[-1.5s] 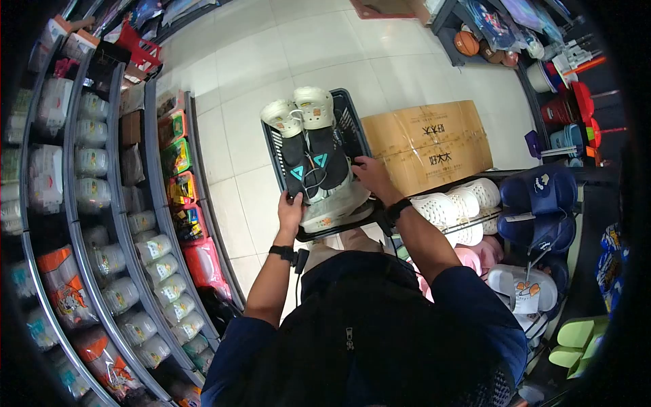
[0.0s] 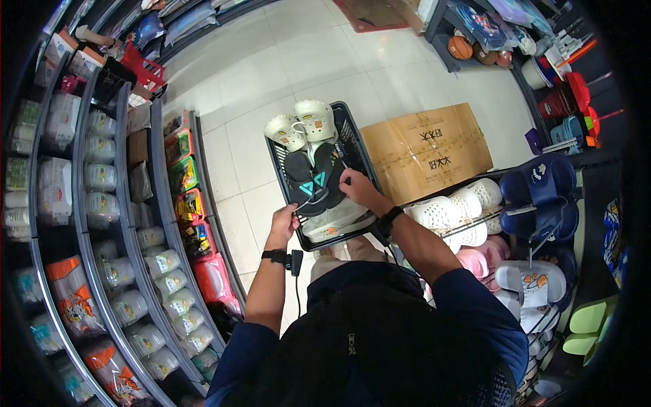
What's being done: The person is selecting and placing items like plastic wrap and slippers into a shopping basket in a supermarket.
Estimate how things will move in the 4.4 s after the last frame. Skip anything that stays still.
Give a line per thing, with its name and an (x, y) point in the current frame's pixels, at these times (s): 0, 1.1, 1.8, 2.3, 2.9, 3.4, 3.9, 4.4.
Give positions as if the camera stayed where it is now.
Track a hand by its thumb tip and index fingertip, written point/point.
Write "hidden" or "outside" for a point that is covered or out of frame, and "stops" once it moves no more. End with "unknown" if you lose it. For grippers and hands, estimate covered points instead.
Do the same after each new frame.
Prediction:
pair of black slippers with teal triangles: (315, 179) (331, 198) (324, 180) (327, 176) (324, 168) (320, 177) stops
left hand: (297, 204)/(297, 207) (295, 206)/(297, 189) (275, 171)/(282, 173) (293, 182)/(284, 168) (328, 188)/(298, 168) (329, 234)/(324, 211) (318, 243)/(320, 226) (303, 266)/(311, 248)
right hand: (342, 188)/(341, 177) (356, 222)/(354, 215) (359, 189)/(360, 186) (364, 186)/(370, 174) (359, 186)/(363, 173) (379, 207)/(381, 200) (383, 252)/(390, 243) (364, 325)/(373, 320)

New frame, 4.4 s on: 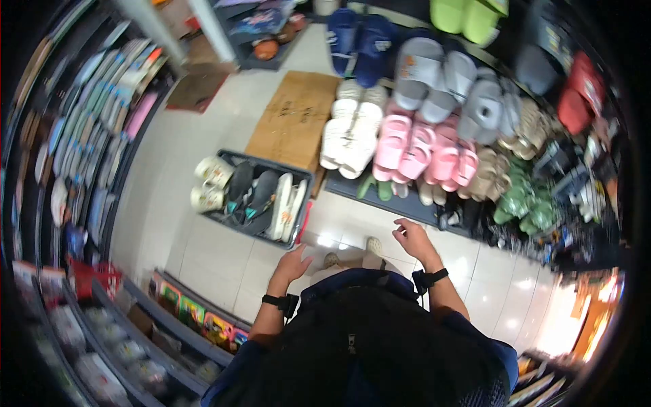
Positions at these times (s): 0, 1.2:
left hand: (311, 257)/(303, 242) (490, 273)/(493, 260)
right hand: (393, 231)/(394, 222) (487, 333)/(490, 332)

